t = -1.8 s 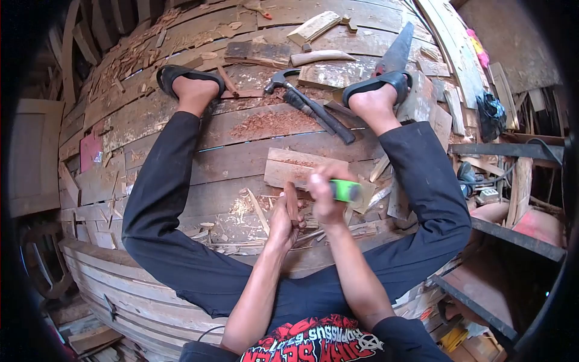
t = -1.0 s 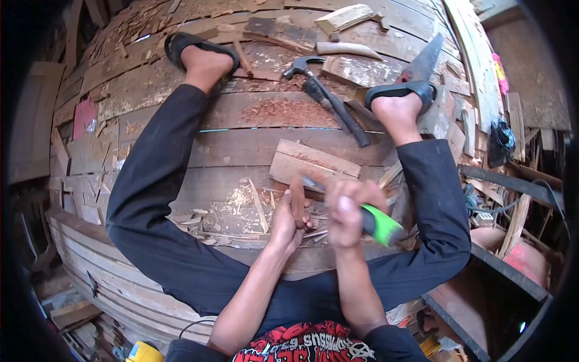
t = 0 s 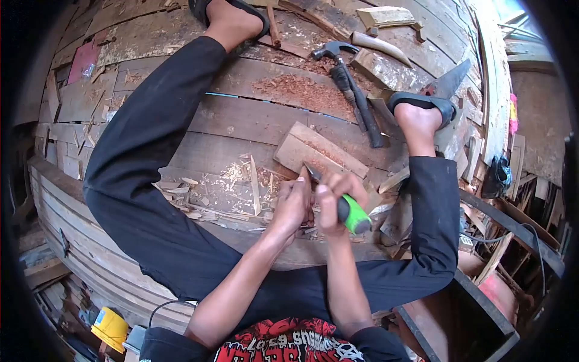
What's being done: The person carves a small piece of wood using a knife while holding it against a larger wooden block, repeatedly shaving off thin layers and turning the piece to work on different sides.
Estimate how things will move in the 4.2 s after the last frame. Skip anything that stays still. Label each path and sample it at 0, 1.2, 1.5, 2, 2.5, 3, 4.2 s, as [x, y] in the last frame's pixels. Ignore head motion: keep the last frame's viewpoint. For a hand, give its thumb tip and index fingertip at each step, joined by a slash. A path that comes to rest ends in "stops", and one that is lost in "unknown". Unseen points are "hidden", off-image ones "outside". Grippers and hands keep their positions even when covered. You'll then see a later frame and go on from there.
chisel with green and black handle: [340, 205] [371, 198] [373, 198] [362, 197] [336, 195] [344, 201] [355, 213]
left hand: [299, 177]/[306, 188] [307, 182]/[298, 185] [304, 181]/[295, 185] [306, 183]/[296, 184] [307, 184]/[297, 183] [307, 191]/[292, 190] [310, 192]/[296, 191]
right hand: [332, 186]/[346, 196] [361, 184]/[373, 196] [362, 180]/[373, 194] [348, 182]/[361, 194] [325, 176]/[337, 186] [331, 186]/[343, 192] [337, 203]/[355, 214]

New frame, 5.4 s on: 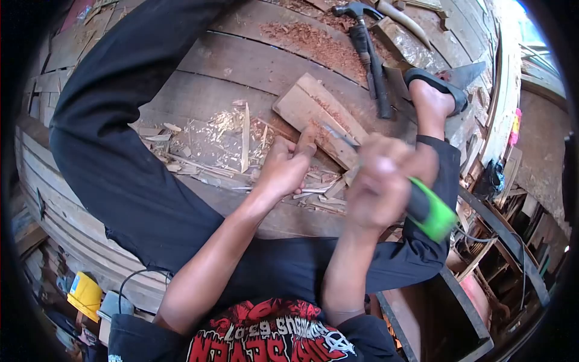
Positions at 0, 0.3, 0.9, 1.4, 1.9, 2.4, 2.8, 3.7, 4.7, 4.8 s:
chisel with green and black handle: [400, 186] [378, 175] [378, 174] [384, 175] [394, 180] [399, 183] [344, 168] [409, 194] [401, 196] [361, 182]
left hand: [313, 142]/[299, 154] [311, 141]/[304, 158] [295, 139]/[308, 148] [295, 136]/[308, 145] [298, 136]/[313, 149] [297, 138]/[312, 148] [301, 134]/[316, 147] [300, 135]/[313, 146] [299, 137]/[310, 141] [302, 135]/[313, 139]
right hand: [363, 149]/[382, 169] [350, 150]/[368, 167] [351, 144]/[367, 163] [374, 147]/[393, 162] [376, 155]/[391, 163] [400, 168]/[409, 178] [335, 148]/[346, 153] [389, 160]/[391, 174] [388, 171]/[404, 187] [332, 152]/[350, 161]

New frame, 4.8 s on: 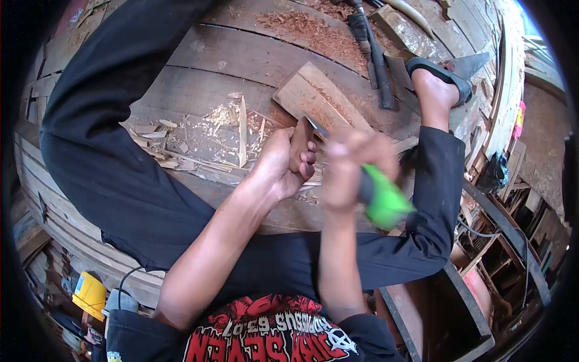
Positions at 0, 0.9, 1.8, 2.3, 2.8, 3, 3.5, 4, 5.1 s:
chisel with green and black handle: [360, 177] [398, 194] [391, 193] [396, 185] [360, 163] [401, 185] [389, 186] [368, 169] [397, 182]
right hand: [328, 145]/[348, 155] [381, 160]/[393, 184] [373, 173]/[384, 179] [383, 161]/[388, 173] [357, 130]/[368, 125] [392, 146]/[394, 149] [372, 150]/[386, 165] [346, 133]/[365, 151] [367, 148]/[373, 164]

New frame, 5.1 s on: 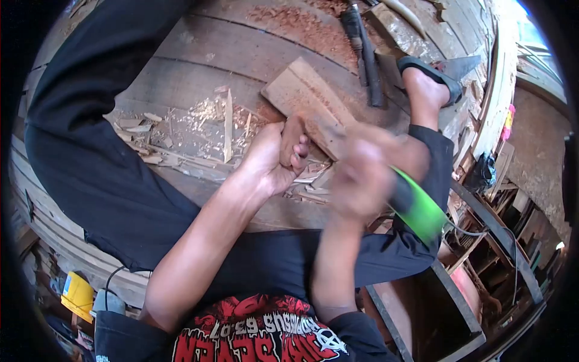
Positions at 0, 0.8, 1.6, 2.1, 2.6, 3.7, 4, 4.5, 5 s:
chisel with green and black handle: [389, 179] [399, 182] [404, 181] [376, 166] [332, 159] [364, 175] [364, 170] [440, 187] [464, 238]
right hand: [358, 144]/[364, 160] [408, 160]/[413, 174] [385, 148]/[382, 152] [354, 128]/[368, 147] [335, 135]/[341, 156] [340, 138]/[353, 163] [358, 139]/[371, 160] [436, 143]/[437, 168] [479, 201]/[470, 217]

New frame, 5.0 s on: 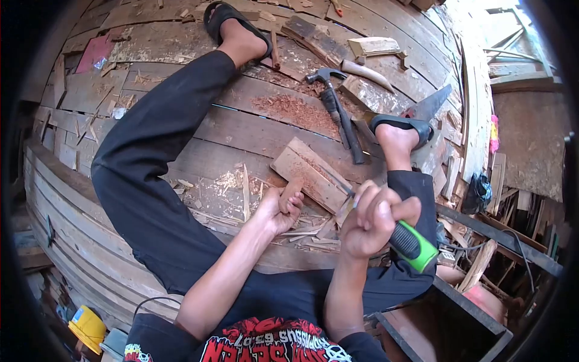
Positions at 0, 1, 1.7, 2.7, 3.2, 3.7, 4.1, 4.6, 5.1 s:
chisel with green and black handle: [387, 224] [365, 209] [408, 238] [377, 225] [344, 206] [338, 208] [415, 217] [374, 213] [322, 221]
small reddish-brown wooden peg: [290, 194] [296, 193] [294, 202] [295, 200] [294, 199] [288, 197] [280, 199] [319, 205] [295, 194]
left hand: [290, 191]/[298, 189] [293, 185]/[302, 186] [294, 197]/[301, 199] [295, 193]/[302, 196] [294, 191]/[303, 190] [284, 190]/[293, 189] [274, 182]/[287, 195] [317, 200]/[324, 195] [278, 165]/[295, 170]
right hand: [386, 200]/[390, 212] [351, 184]/[355, 196] [414, 219]/[410, 233] [373, 207]/[378, 217] [336, 192]/[342, 203] [324, 183]/[330, 194] [412, 197]/[411, 210] [377, 193]/[374, 199] [315, 199]/[320, 187]

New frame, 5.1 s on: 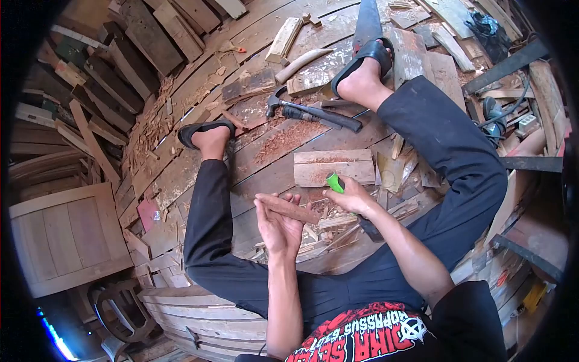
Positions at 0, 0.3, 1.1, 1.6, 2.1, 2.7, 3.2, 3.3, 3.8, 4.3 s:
chisel with green and black handle: [351, 204] [346, 189] [358, 189] [335, 186] [330, 189] [312, 208] [307, 219] [299, 224] [292, 213] [292, 219]
small reddish-brown wooden peg: [288, 208] [286, 203] [275, 233] [299, 226] [308, 226] stops
flat rectangular wooden block: [334, 168] [334, 168] [323, 189] [315, 200] stops
left hand: [256, 202]/[275, 194] [255, 202]/[263, 193] [244, 219]/[256, 204] [287, 210]/[292, 201] [305, 223]/[314, 221] [303, 218]/[309, 217] [300, 218]/[303, 220] stops
right hand: [325, 195]/[332, 179] [329, 190]/[341, 166] [338, 197]/[330, 167] [311, 187]/[327, 178] [310, 185]/[326, 192] [301, 203]/[314, 208] [292, 218]/[307, 218] [283, 224]/[300, 221] [283, 211]/[297, 211] [281, 216]/[293, 215]

